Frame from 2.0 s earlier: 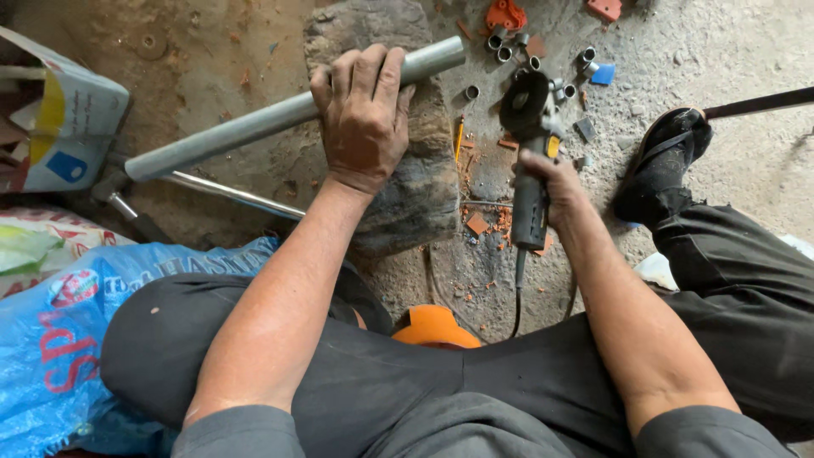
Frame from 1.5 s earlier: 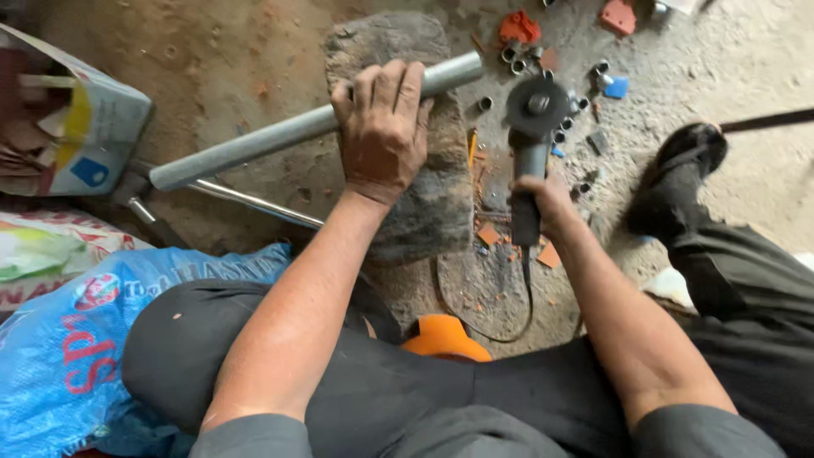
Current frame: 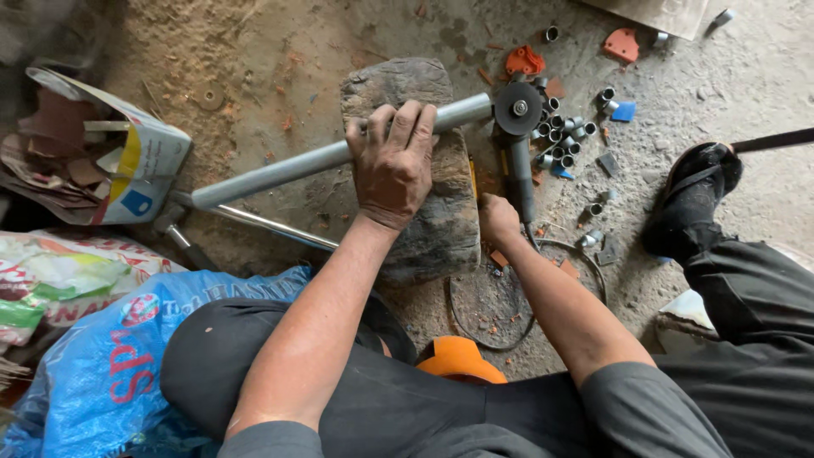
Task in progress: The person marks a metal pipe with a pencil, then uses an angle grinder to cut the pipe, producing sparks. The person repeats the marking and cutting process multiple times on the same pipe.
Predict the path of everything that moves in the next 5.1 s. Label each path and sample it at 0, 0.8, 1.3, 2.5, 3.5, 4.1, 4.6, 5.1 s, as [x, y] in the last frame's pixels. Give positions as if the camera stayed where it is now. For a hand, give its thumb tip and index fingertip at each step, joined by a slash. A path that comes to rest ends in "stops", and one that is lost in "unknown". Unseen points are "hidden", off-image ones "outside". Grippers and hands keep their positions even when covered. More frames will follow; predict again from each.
yellow pencil: [473, 181] [623, 85] [603, 97] [579, 85] [579, 71] [577, 73] stops
right hand: [474, 206]/[482, 206] [553, 96]/[556, 97] [521, 105]/[522, 94] [507, 101]/[507, 98] [502, 92]/[505, 90] [502, 94]/[503, 91] [503, 95]/[506, 91] [507, 99]/[508, 96]

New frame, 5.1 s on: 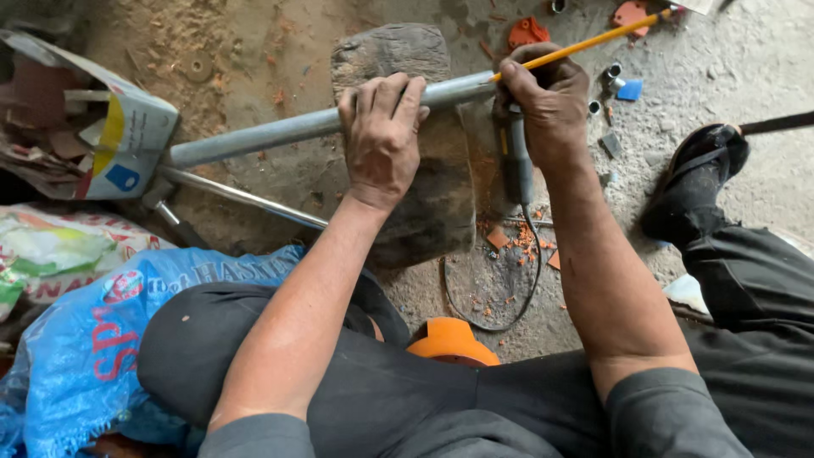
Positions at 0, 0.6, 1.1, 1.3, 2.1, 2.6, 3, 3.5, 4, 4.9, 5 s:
yellow pencil: [582, 45] [580, 42] [575, 29] [579, 44] [567, 38] [572, 40] [586, 49] [586, 43] [567, 37] [577, 46] [575, 49]
right hand: [507, 70]/[508, 67] [499, 62]/[503, 61] [504, 49]/[509, 44] [510, 67]/[512, 62] [500, 62]/[504, 60] [500, 66]/[503, 63] [523, 60]/[524, 59] [503, 69]/[506, 65] [504, 63]/[505, 63] [506, 68]/[507, 65] [503, 70]/[505, 65]

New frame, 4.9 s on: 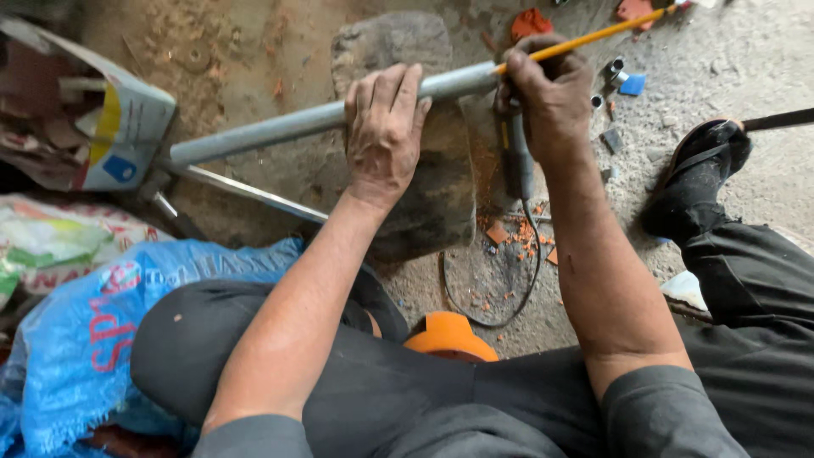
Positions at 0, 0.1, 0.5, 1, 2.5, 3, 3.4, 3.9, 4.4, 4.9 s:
corded angle grinder: [516, 140] [516, 140] [516, 140] [516, 140] [516, 140] [529, 128] [645, 128] [670, 308] [616, 224] [521, 193]
yellow pencil: [589, 38] [587, 40] [583, 31] [580, 27] [480, 185] [480, 185] [480, 185] [480, 185] [480, 185] hidden
left hand: [430, 100]/[418, 65] [429, 96]/[421, 64] [425, 100]/[422, 68] [424, 102]/[422, 71] [434, 101]/[425, 71] [438, 104]/[431, 66] [445, 101]/[441, 67] [442, 109]/[434, 83] [435, 103]/[426, 73] [435, 95]/[422, 67]
right hand: [513, 58]/[515, 54] [511, 60]/[513, 55] [505, 53]/[508, 51] [503, 50]/[507, 48] [519, 144]/[550, 133] [514, 158]/[520, 151] [612, 99]/[629, 79] [609, 163]/[617, 124] [643, 134]/[582, 125] [605, 142]/[550, 144]

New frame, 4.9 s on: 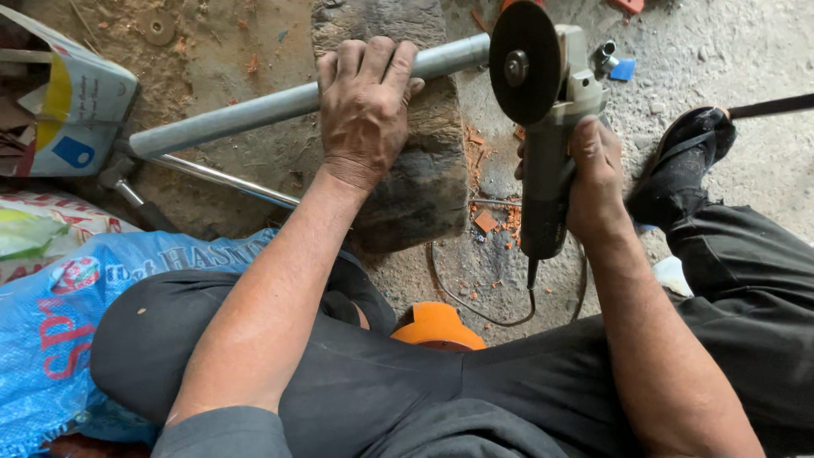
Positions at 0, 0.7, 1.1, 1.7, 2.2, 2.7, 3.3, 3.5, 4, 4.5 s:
corded angle grinder: [547, 130] [529, 133] [527, 131] [531, 125] [526, 132] [527, 133] [540, 122] [538, 127] [523, 141] [519, 140]
left hand: [421, 77]/[408, 46] [424, 75]/[408, 43] [422, 76]/[408, 44] [418, 79]/[409, 41] [417, 77]/[411, 43] [404, 73]/[407, 41] [417, 81]/[417, 42] stops
right hand: [596, 120]/[540, 126] [573, 120]/[534, 128] [567, 121]/[533, 124] [564, 116]/[544, 112] [560, 119]/[540, 109] [561, 123]/[540, 121] [589, 114]/[550, 117] [591, 122]/[546, 125] [561, 136]/[528, 130] [555, 134]/[530, 128]

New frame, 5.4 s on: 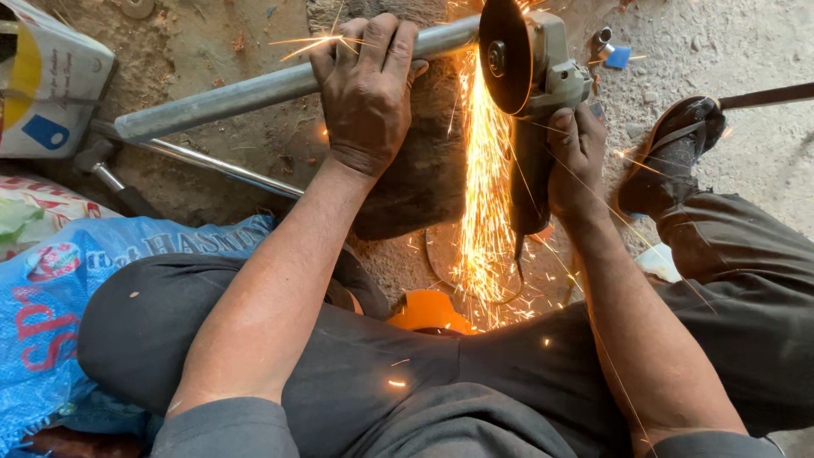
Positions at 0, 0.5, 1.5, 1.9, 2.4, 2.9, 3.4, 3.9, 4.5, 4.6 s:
right hand: [564, 114]/[538, 109] [562, 103]/[538, 102] [562, 121]/[527, 117] [562, 119]/[534, 117] [562, 107]/[542, 106] [563, 104]/[540, 105] [596, 113]/[547, 111] [562, 123]/[528, 121] [561, 115]/[540, 112] [563, 112]/[542, 115]

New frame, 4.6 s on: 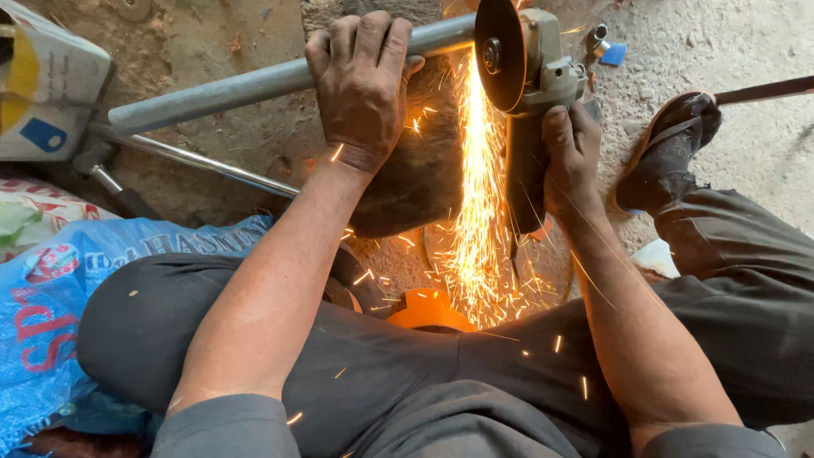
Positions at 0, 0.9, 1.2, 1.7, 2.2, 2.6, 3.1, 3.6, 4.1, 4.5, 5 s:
right hand: [557, 107]/[536, 110] [580, 107]/[535, 108] [574, 115]/[533, 115] [562, 117]/[526, 115] [556, 109]/[536, 115] [559, 102]/[539, 96] [563, 96]/[536, 99] [572, 110]/[534, 108] [561, 114]/[531, 109] stops

